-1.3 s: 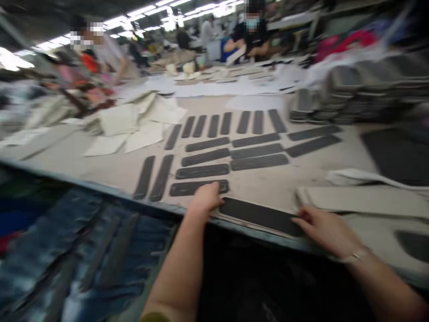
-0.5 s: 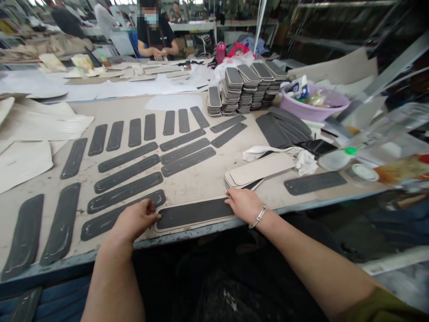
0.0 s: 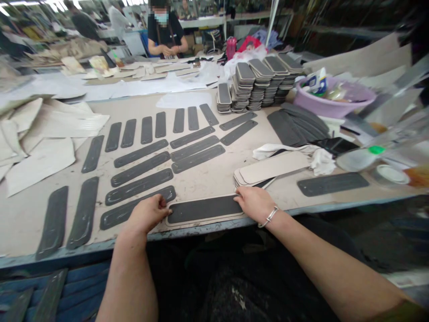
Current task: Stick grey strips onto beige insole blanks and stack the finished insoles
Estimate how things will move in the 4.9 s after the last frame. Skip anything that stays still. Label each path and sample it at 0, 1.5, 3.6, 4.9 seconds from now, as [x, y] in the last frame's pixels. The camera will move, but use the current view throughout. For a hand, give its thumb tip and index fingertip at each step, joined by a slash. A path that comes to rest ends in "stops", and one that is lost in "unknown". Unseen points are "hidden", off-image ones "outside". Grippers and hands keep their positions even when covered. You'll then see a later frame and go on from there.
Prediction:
grey strip: [204, 208] [197, 214] [184, 237] [213, 203]
beige insole blank: [204, 219] [204, 219] [204, 219] [210, 205]
left hand: [169, 211]/[163, 209] [164, 207]/[161, 206] [199, 237]/[187, 206] [199, 179]/[205, 174]
right hand: [236, 197]/[239, 198] [212, 241]/[208, 210] unknown

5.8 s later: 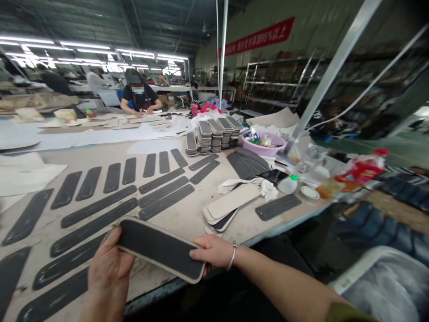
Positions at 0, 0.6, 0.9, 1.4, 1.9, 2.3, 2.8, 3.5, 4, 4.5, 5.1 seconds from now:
grey strip: [161, 249] [172, 227] [235, 165] [240, 170] stops
beige insole blank: [161, 250] [173, 229] [235, 166] [240, 171] stops
grey strip: [57, 295] [57, 295] [57, 295] [57, 295] [57, 295] [69, 290] [73, 288] [145, 234] [140, 236] [172, 238] [182, 256]
beige insole blank: [233, 200] [233, 200] [233, 200] [233, 200] [233, 202] [189, 240] [177, 260] [183, 271] stops
left hand: [123, 227]/[125, 219] [132, 220]/[137, 213] [142, 220]/[148, 215] [151, 223]/[156, 217] [147, 253]/[149, 250] [132, 254]/[130, 256] [133, 255]/[135, 256] [107, 251]/[107, 245] [97, 251]/[97, 243] [122, 255]/[115, 254] [144, 276]/[138, 280]
right hand: [188, 256]/[193, 259] [207, 231]/[209, 235] [242, 175]/[240, 179] [242, 185]/[245, 175] [242, 205]/[232, 201] [198, 249]/[190, 244] [192, 271]/[184, 265] [196, 232]/[192, 228] [191, 242]/[190, 244] [217, 231]/[216, 234] [221, 238]/[220, 243]

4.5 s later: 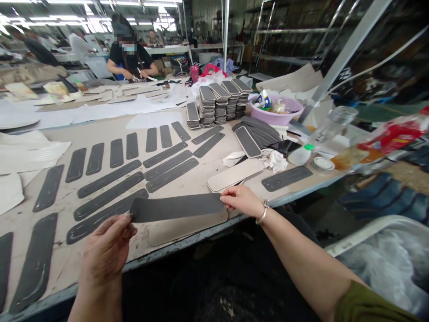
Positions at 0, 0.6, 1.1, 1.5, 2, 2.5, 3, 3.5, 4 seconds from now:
grey strip: [178, 207] [189, 222] stops
left hand: [130, 220]/[125, 220] [155, 237]/[151, 240] [158, 238]/[152, 246] [155, 237]/[152, 246] [157, 236]/[150, 247] [158, 235]/[150, 248] [147, 232]/[144, 230] [153, 231]/[150, 231] [152, 230]/[147, 230]
right hand: [221, 200]/[220, 202] [225, 207]/[225, 211] stops

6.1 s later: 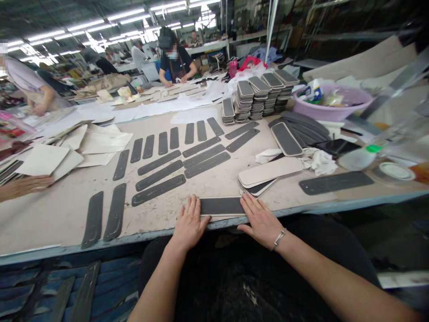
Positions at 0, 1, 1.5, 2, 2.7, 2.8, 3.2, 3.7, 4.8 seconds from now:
grey strip: [221, 206] [213, 207] [214, 184] [218, 201] [209, 203] [209, 199] [288, 139] hidden [297, 135]
beige insole blank: [221, 215] [223, 214] [224, 183] [220, 201] [211, 203] [211, 199] [290, 139] hidden [297, 136]
beige insole blank: [271, 171] [271, 171] [271, 171] [271, 171] [271, 171] [271, 171] [271, 171] [271, 171] [243, 176]
right hand: [239, 225]/[241, 200] [238, 218]/[237, 191] [244, 197]/[241, 197] [236, 205]/[239, 215] [230, 216]/[229, 213] [232, 214]/[231, 211] [300, 138]/[298, 132] unknown

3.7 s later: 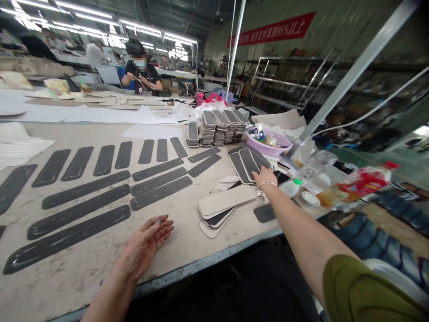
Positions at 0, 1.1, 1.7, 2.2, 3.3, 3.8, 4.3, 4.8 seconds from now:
grey strip: [70, 237] [21, 261] [50, 253] [135, 230] [176, 265] [173, 267] [170, 268] [174, 265]
beige insole blank: [227, 200] [200, 215] [142, 278] [175, 293] stops
left hand: [164, 224]/[165, 218] [117, 224]/[119, 223] [120, 218]/[120, 220] [73, 249]/[74, 240] [120, 275]/[111, 276] [121, 282]/[114, 294] [121, 284]/[115, 294] [125, 284]/[115, 291]

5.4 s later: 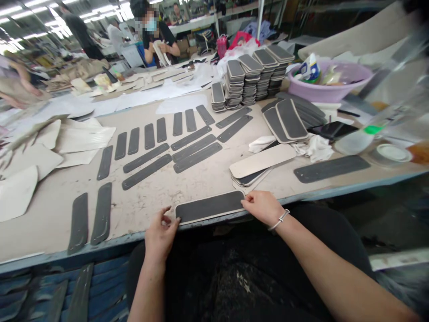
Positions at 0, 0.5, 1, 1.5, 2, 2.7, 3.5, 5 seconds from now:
grey strip: [210, 207] [209, 206] [206, 208] [215, 203] [212, 204] [214, 210] hidden [282, 117]
beige insole blank: [210, 216] [210, 216] [210, 216] [210, 216] [210, 216] [213, 221] hidden [282, 119]
beige insole blank: [263, 160] [263, 160] [263, 160] [263, 160] [263, 160] [263, 160] [263, 160] [251, 156]
left hand: [179, 218]/[173, 214] [178, 218]/[178, 213] [179, 217]/[177, 212] [214, 213]/[208, 195] [197, 220]/[190, 199] [193, 209]/[189, 194] [197, 208]/[198, 202] [245, 183]/[249, 170]
right hand: [244, 201]/[248, 207] [243, 192]/[245, 187] [217, 222]/[223, 196] [224, 218]/[231, 192] [224, 217]/[230, 192] [232, 203]/[232, 188] unknown

